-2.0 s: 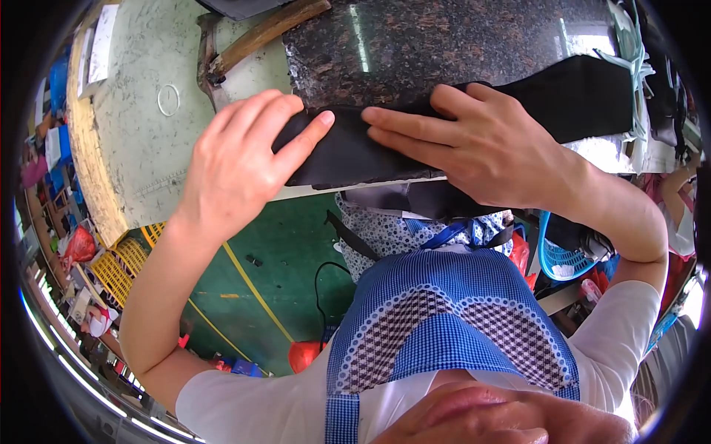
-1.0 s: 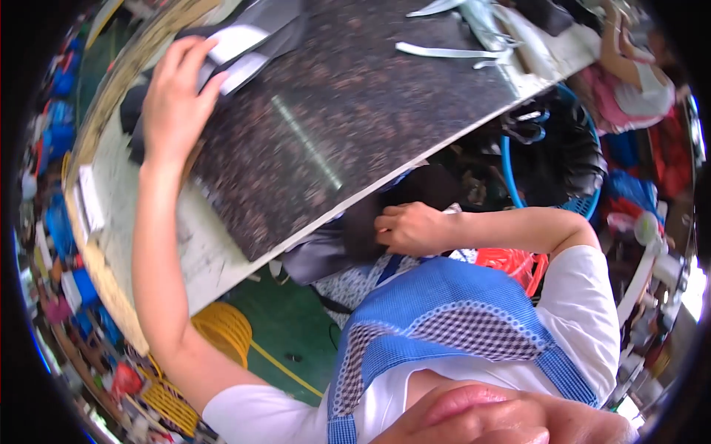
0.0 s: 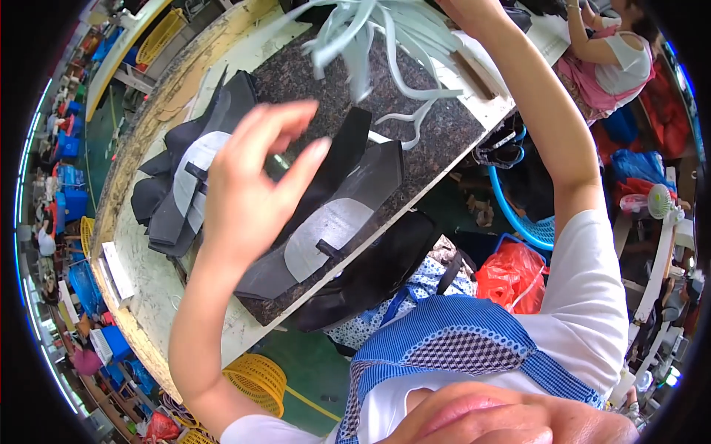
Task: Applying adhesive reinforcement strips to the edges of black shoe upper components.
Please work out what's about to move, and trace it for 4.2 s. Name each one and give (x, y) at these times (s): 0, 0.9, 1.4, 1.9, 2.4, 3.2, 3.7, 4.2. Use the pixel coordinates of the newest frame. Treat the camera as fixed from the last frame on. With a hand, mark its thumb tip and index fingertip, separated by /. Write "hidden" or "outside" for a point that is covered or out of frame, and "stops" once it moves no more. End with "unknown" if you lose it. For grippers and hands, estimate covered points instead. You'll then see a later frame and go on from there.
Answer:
black shoe upper: (317, 216) (317, 216) (317, 216) (317, 216) (308, 208) (316, 223) (330, 215) (331, 223)
bundle of pale blue strips: (378, 28) (402, 30) (338, 39) (381, 75) stops
pale blue reinforcement strip: hidden hidden (294, 59) (219, 116) (431, 126) (463, 185) (313, 262) (329, 232)
left hand: (332, 158)/(319, 114) outside (249, 84)/(264, 88) (212, 116)/(230, 112) (328, 250)/(332, 226) (306, 293)/(311, 277) (344, 302)/(320, 279) (324, 297)/(314, 271)
right hand: outside outside (368, 42)/(359, 36) (399, 30)/(400, 6) (440, 14)/(415, 42) (449, 143)/(446, 155) (313, 262)/(325, 258) (336, 227)/(345, 212)

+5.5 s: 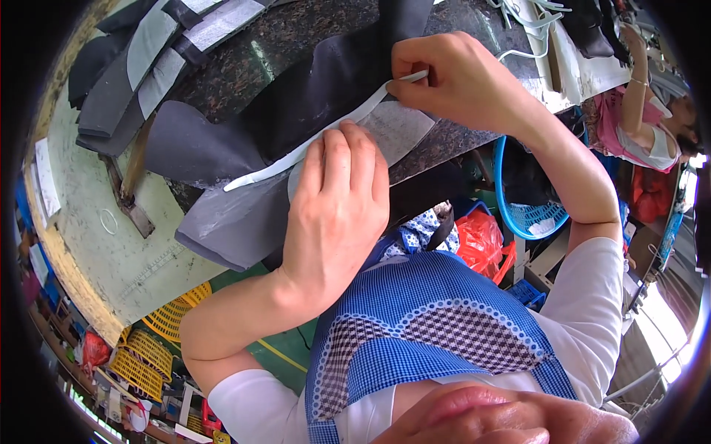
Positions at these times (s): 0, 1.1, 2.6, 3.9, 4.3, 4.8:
black shoe upper: (322, 128) (344, 117) (320, 170) (381, 214) stops
black shoe upper: (156, 33) (156, 33) (156, 33) outside (317, 122) (329, 118)
bundle of pale blue strips: (531, 13) (531, 13) (531, 13) (531, 13) outside (525, 12)
pale blue reinforcement strip: (328, 130) (367, 95) hidden hidden hidden hidden
left hand: (352, 171)/(365, 126) (338, 121)/(314, 124) (247, 203)/(251, 180) (142, 10)/outside (339, 180)/(348, 164) (267, 223)/(268, 202)
right hand: (399, 91)/(402, 80) (436, 63)/(418, 50) (338, 195)/(299, 163) (408, 183)/(397, 164) outside (558, 110)/(527, 104)

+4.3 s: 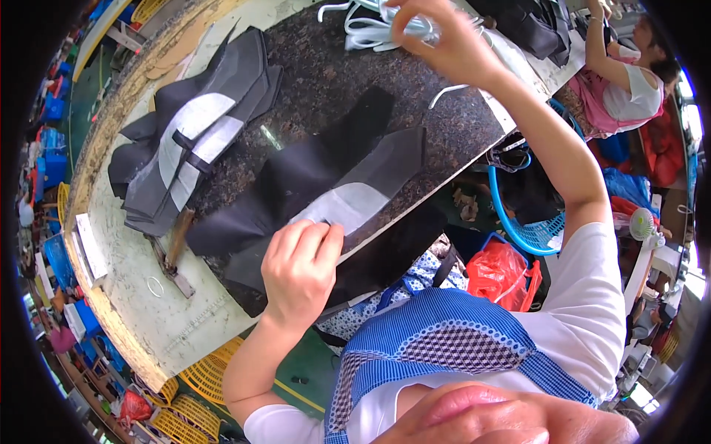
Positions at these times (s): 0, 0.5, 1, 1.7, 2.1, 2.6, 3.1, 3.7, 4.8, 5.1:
black shoe upper: (322, 194) (311, 205) (324, 213) (319, 219) (304, 209) (302, 211) (320, 195) (331, 209) (325, 216) (334, 207)
bundle of pale blue strips: (383, 27) (448, 49) stops
pale blue reinforcement strip: hidden (429, 132) (307, 248) (324, 219) (309, 208) (289, 227) (326, 185) (269, 263) (257, 256) hidden
left hand: (332, 240)/(335, 226) (281, 280)/(279, 262) (343, 299)/(324, 275) (356, 271)/(335, 220) (344, 235)/(339, 199) (385, 213)/(354, 158) (307, 175)/(271, 147) (369, 212)/(364, 204) (357, 211)/(357, 214) (337, 223)/(319, 187)
right hand: (409, 29)/(407, 20) (443, 139)/(438, 141) (314, 246)/(323, 237) (351, 179)/(361, 156) (367, 142)/(376, 127) (373, 127)/(379, 115) (382, 160)/(366, 126) (378, 117)/(378, 98) (408, 158)/(390, 133) (374, 181)/(356, 171)

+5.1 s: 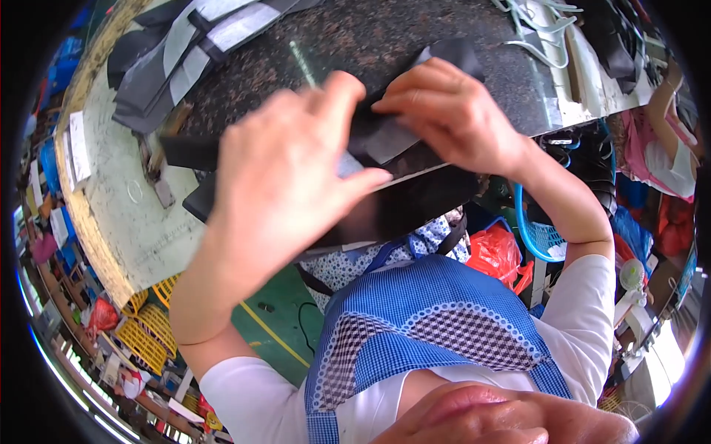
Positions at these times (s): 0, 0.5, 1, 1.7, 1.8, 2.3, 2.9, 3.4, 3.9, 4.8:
black shoe upper: (355, 139) (333, 149) (289, 175) (301, 179) (324, 164) (355, 217) (400, 214) stops
black shoe upper: (189, 28) (189, 28) (189, 28) (189, 28) (189, 28) (211, 4) (350, 117) (419, 116) stops
bundle of pale blue strips: (535, 22) (535, 22) (535, 22) (535, 22) (535, 22) (535, 22) outside outside outside outside
left hand: (353, 157)/(344, 111) (279, 184)/(292, 162) (250, 186)/(261, 161) (269, 235)/(272, 185) (313, 236)/(320, 178) (220, 35)/(215, 8) (340, 168)/(353, 148) outside outside unknown
right hand: (409, 121)/(392, 104) (401, 170)/(379, 136) (359, 171)/(307, 152) (406, 169)/(398, 157) (397, 167)/(387, 153) (397, 243)/(393, 229) outside outside (609, 4)/(603, 1) unknown

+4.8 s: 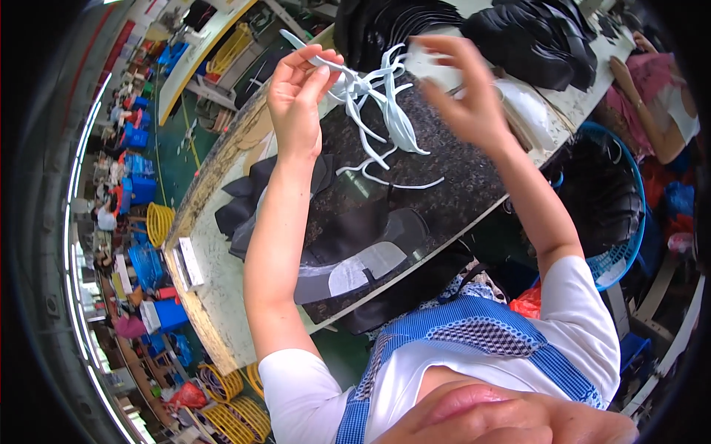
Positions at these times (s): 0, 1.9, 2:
bundle of pale blue strips: (378, 100) (440, 133) (439, 132)
left hand: (325, 67)/(318, 48) (397, 81)/(414, 85) (394, 80)/(410, 84)
right hand: (432, 83)/(421, 47) (477, 66)/(462, 64) (486, 65)/(472, 61)

